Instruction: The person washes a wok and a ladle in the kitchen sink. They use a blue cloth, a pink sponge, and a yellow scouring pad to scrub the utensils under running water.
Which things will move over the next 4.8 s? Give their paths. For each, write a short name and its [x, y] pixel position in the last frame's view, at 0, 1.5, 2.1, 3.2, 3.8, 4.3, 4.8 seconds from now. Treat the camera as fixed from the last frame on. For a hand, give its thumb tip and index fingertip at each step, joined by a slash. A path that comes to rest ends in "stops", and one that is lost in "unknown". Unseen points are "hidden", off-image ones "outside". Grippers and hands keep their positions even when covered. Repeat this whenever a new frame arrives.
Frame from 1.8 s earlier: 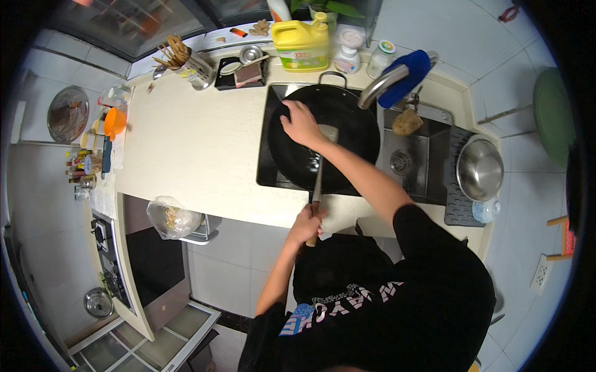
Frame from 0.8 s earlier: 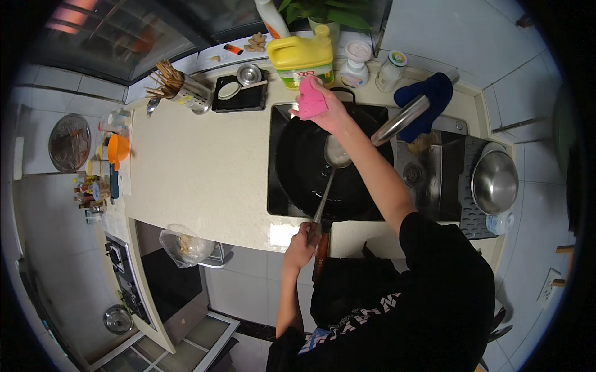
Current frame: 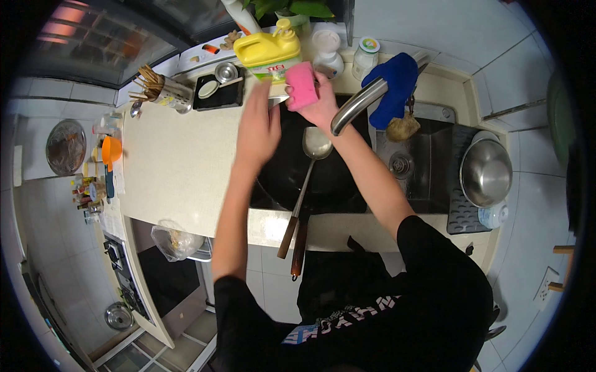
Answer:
metal spatula with wooden handle: [304, 186] [304, 186] [304, 186] [304, 186] [308, 187] [307, 198] [299, 194]
pink sponge: [301, 86] [282, 63] [277, 60] [316, 98] [327, 163] [363, 174] [356, 182]
left hand: [275, 107]/[267, 84] [233, 76]/[233, 67] [275, 21]/[274, 19] [232, 128]/[236, 131] [308, 228]/[305, 236] [302, 258]/[296, 254] [297, 254]/[300, 254]
right hand: [312, 68]/[293, 73] [289, 45]/[271, 49] [286, 47]/[274, 45] [326, 88]/[305, 92] [340, 142]/[326, 141] [374, 153]/[359, 154] [356, 167]/[352, 163]

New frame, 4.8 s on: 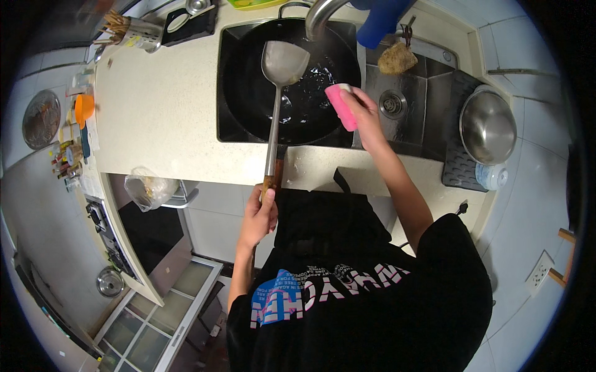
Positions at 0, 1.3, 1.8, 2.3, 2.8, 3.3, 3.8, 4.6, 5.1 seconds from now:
metal spatula with wooden handle: [276, 121] [302, 152] [305, 151] [299, 155] [298, 155] [296, 157] [295, 151] [305, 157] [303, 160]
pink sponge: [343, 106] [291, 103] [292, 85] [301, 99] [295, 110] [302, 98] [301, 104] [328, 104] [311, 118]
left hand: [273, 191]/[277, 192] [303, 213]/[303, 225] [308, 222]/[305, 221] [303, 224]/[297, 223] [301, 228]/[298, 226] [311, 225]/[305, 229] [301, 217]/[303, 219] [293, 203]/[303, 216] [295, 203]/[301, 226]
right hand: [343, 93]/[339, 90] [301, 109]/[293, 105] [297, 97]/[297, 97] [306, 110]/[297, 109] [303, 103]/[299, 104] [307, 104]/[304, 106] [309, 112]/[302, 107] [323, 98]/[329, 88] [311, 122]/[311, 111]

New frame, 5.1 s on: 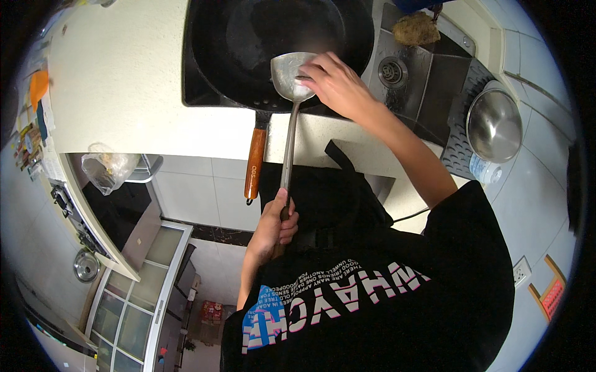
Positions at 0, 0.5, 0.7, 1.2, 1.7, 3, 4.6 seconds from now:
metal spatula with wooden handle: [292, 130] [296, 131] [298, 133] [307, 129] [304, 128] stops
pink sponge: [305, 79] [287, 56] [296, 83] [305, 82] [309, 58] [301, 63] [320, 74]
left hand: [283, 187]/[289, 213] [286, 187]/[292, 214] [287, 188]/[293, 215] [298, 194]/[297, 216] stops
right hand: [306, 84]/[306, 71] [295, 65]/[288, 61] [302, 78]/[298, 77] [314, 80]/[307, 78] [318, 77]/[310, 74] [308, 73]/[302, 72] [326, 78]/[321, 76]

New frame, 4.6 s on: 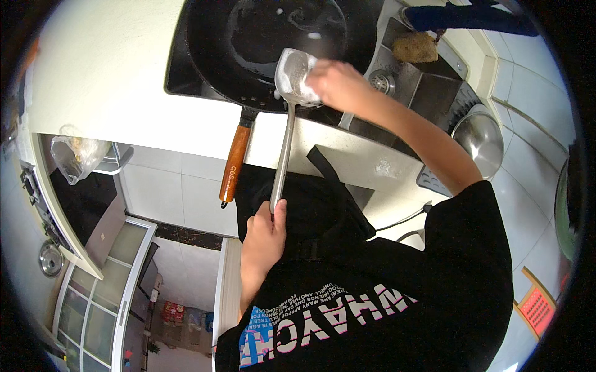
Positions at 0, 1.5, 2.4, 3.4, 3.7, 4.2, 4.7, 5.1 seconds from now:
metal spatula with wooden handle: [288, 133] [287, 131] [288, 132] [223, 75] [221, 68] [250, 87] [246, 148] [261, 150]
pink sponge: [312, 77] [303, 82] [298, 82] [360, 67] [344, 88] [340, 125] [343, 79] [318, 106]
left hand: [282, 202]/[275, 220] [281, 199]/[275, 220] [282, 198]/[280, 222] [257, 181]/[244, 192] [228, 176]/[226, 178] [243, 185]/[234, 190] [246, 216]/[234, 218] [248, 217]/[237, 219]
right hand: [318, 83]/[313, 80] [309, 90]/[304, 84] [304, 85]/[299, 82] [375, 50]/[364, 42] [359, 67]/[346, 62] [366, 90]/[337, 87] [348, 73]/[351, 53] [313, 114]/[310, 106]

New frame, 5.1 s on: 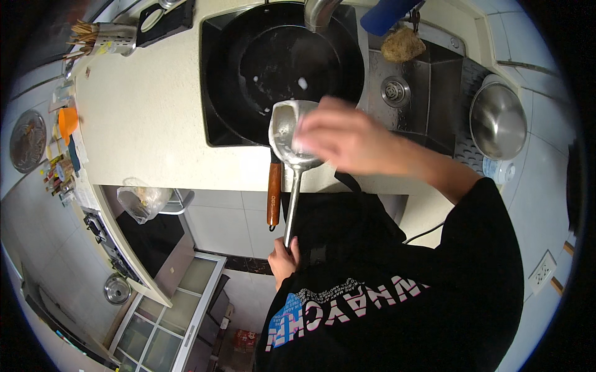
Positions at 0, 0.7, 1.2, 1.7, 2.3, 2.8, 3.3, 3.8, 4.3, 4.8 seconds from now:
metal spatula with wooden handle: [297, 179] [308, 172] [301, 171] [288, 167] [289, 170] [310, 180] [313, 181] [320, 182] [263, 171] [205, 182]
pink sponge: [307, 139] [298, 138] [310, 129] [321, 113] [340, 111] [332, 125] [341, 142] [326, 142] [348, 103] [311, 86]
left hand: [294, 237]/[285, 240] [299, 235]/[289, 238] [294, 232]/[285, 237] [292, 230]/[284, 236] [295, 233]/[288, 238] [299, 233]/[294, 244] [300, 234]/[295, 243] [301, 238]/[295, 244] [276, 227]/[283, 243] [241, 233]/[258, 242]
right hand: [306, 146]/[300, 141] [296, 135]/[294, 133] [308, 125]/[303, 123] [326, 118]/[323, 112] [336, 96]/[321, 86] [327, 124]/[318, 112] [339, 137]/[332, 133] [329, 142]/[334, 144] [356, 76]/[339, 78] [321, 55]/[303, 60]

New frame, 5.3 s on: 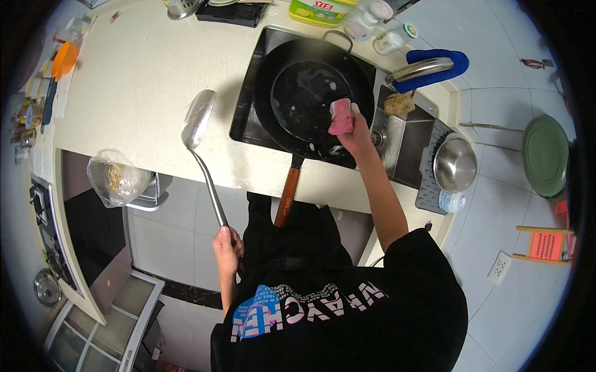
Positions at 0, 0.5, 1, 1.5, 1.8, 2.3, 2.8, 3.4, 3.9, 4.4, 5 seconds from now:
metal spatula with wooden handle: [203, 167] [188, 188] [207, 190] [199, 186] [202, 173] [201, 196] [192, 195] [221, 175] [269, 153] [230, 160] [241, 164]
pink sponge: [341, 116] [290, 62] [266, 112] [275, 118] [275, 118] [270, 122] stops
yellow-brown scouring pad: [399, 104] [399, 104] [399, 104] [399, 104] [399, 104] [399, 104] [399, 104] [399, 104] [407, 93] [430, 79] [430, 87]
left hand: [222, 226]/[235, 241] [210, 234]/[225, 247] [229, 240]/[243, 255] [224, 237]/[239, 251] [226, 228]/[241, 243] [230, 246]/[245, 259] [222, 242]/[238, 254] [244, 234]/[253, 250] [273, 216]/[276, 234] [250, 212]/[261, 217] [250, 211]/[259, 214]
right hand: [352, 107]/[340, 103] [286, 58]/[293, 54] [266, 114]/[260, 108] [306, 116]/[301, 105] [330, 109]/[321, 95] [265, 115]/[261, 110] [272, 117]/[266, 111] [409, 105]/[422, 100] [416, 90]/[413, 86] [433, 92]/[430, 83] [440, 86]/[431, 83]

